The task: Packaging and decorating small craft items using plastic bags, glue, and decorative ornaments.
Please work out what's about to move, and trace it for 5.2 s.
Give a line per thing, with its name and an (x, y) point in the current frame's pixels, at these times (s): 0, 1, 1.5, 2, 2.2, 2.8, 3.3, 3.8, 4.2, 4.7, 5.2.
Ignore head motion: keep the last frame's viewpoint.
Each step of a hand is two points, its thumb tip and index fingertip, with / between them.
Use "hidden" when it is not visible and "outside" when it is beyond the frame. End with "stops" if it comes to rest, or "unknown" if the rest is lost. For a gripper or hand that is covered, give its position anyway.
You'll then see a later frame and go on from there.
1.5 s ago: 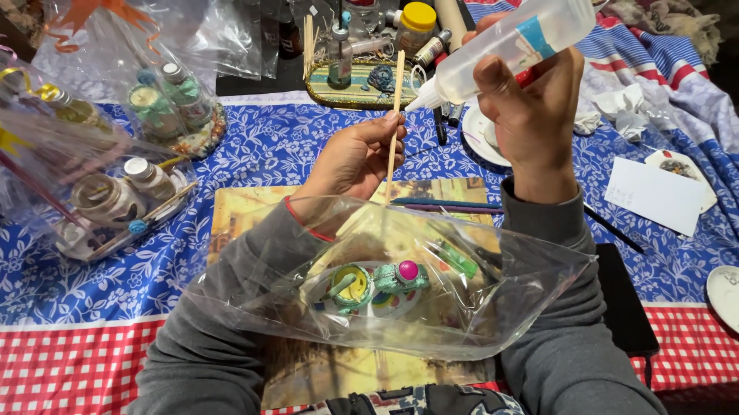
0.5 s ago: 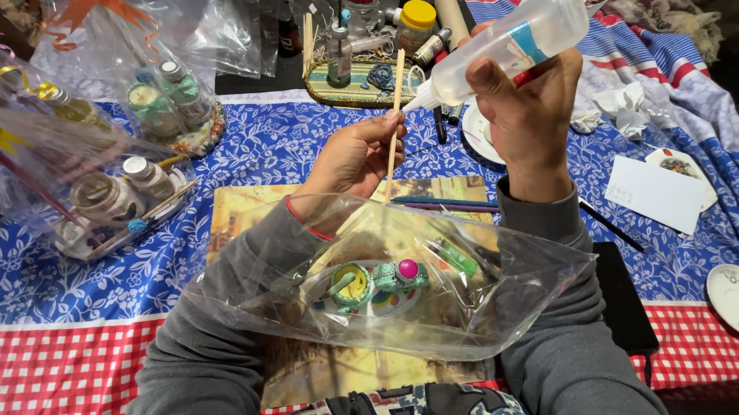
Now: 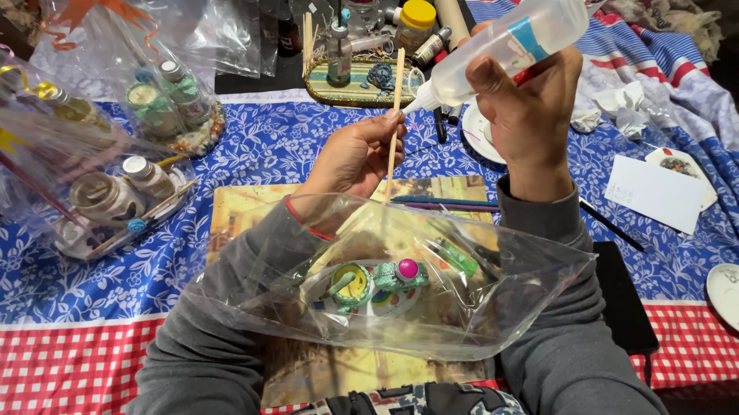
clear glue bottle with blue label: (503, 48) (426, 84) (423, 81) (426, 78) (439, 72) (502, 40) (468, 156) (558, 102) (486, 112) (484, 76) (438, 124)
flat wooden craft stick: (395, 123) (406, 92) (414, 103) (414, 97) (412, 96) (344, 41) outside outside (238, 1) (256, 12) (351, 52)
left hand: (393, 115)/(406, 122) (390, 105)/(390, 96) (396, 111)/(399, 99) (395, 110)/(398, 97) (393, 108)/(396, 95) (340, 54)/(332, 53) (226, 11)/(218, 17) outside/(208, 13) (237, 11)/(233, 17) (258, 19)/(253, 25) (345, 65)/(337, 64)
right hand: (475, 70)/(475, 48) (456, 39)/(434, 66) (446, 40)/(416, 64) (452, 38)/(424, 65) (470, 29)/(431, 58) (529, 17)/(487, 36) (485, 126)/(471, 134) (588, 110)/(542, 110) (521, 122)/(473, 135) (502, 82)/(461, 82) (423, 147)/(439, 124)

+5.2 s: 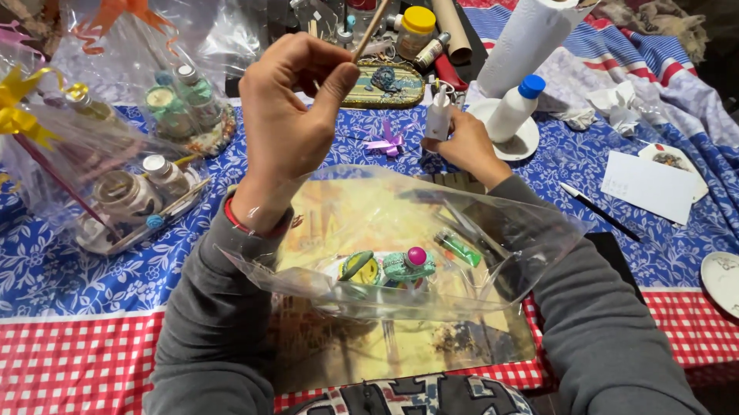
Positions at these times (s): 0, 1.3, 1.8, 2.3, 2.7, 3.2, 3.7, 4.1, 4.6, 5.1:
clear glue bottle with blue label: (438, 120) (467, 99) stops
flat wooden craft stick: (359, 50) (415, 96) (444, 122) (456, 127) (456, 128) (454, 131) (453, 133) (452, 138) (453, 148) (448, 155)
small red ornament: hidden (422, 143) (429, 149) (431, 152) (431, 154) (431, 153) (430, 153) (430, 154) (430, 160) (428, 161)
left hand: (354, 62)/(346, 61) (402, 115)/(392, 106) (412, 141)/(414, 127) (417, 141)/(423, 127) (414, 141)/(422, 129) (411, 143)/(421, 130) (413, 143)/(420, 133) (414, 144)/(420, 137) (419, 152)/(420, 143) (415, 157)/(414, 149)
right hand: (423, 144)/(438, 122) (426, 144)/(407, 121) (439, 158)/(433, 124) (439, 162)/(435, 134) (443, 161)/(435, 136) (444, 161)/(433, 138) (441, 159)/(434, 136) (438, 160)/(435, 134) (438, 160)/(434, 142) (433, 165)/(435, 143)

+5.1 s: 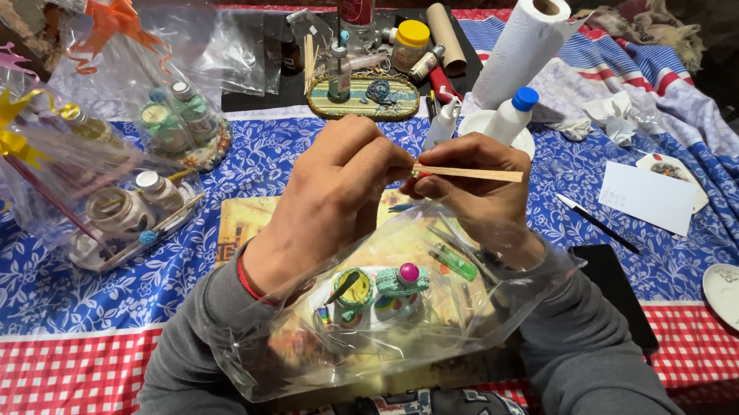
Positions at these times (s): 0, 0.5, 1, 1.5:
right hand: (425, 179)/(427, 157) (433, 173)/(430, 156) (433, 177)/(432, 161) (426, 186)/(424, 174)

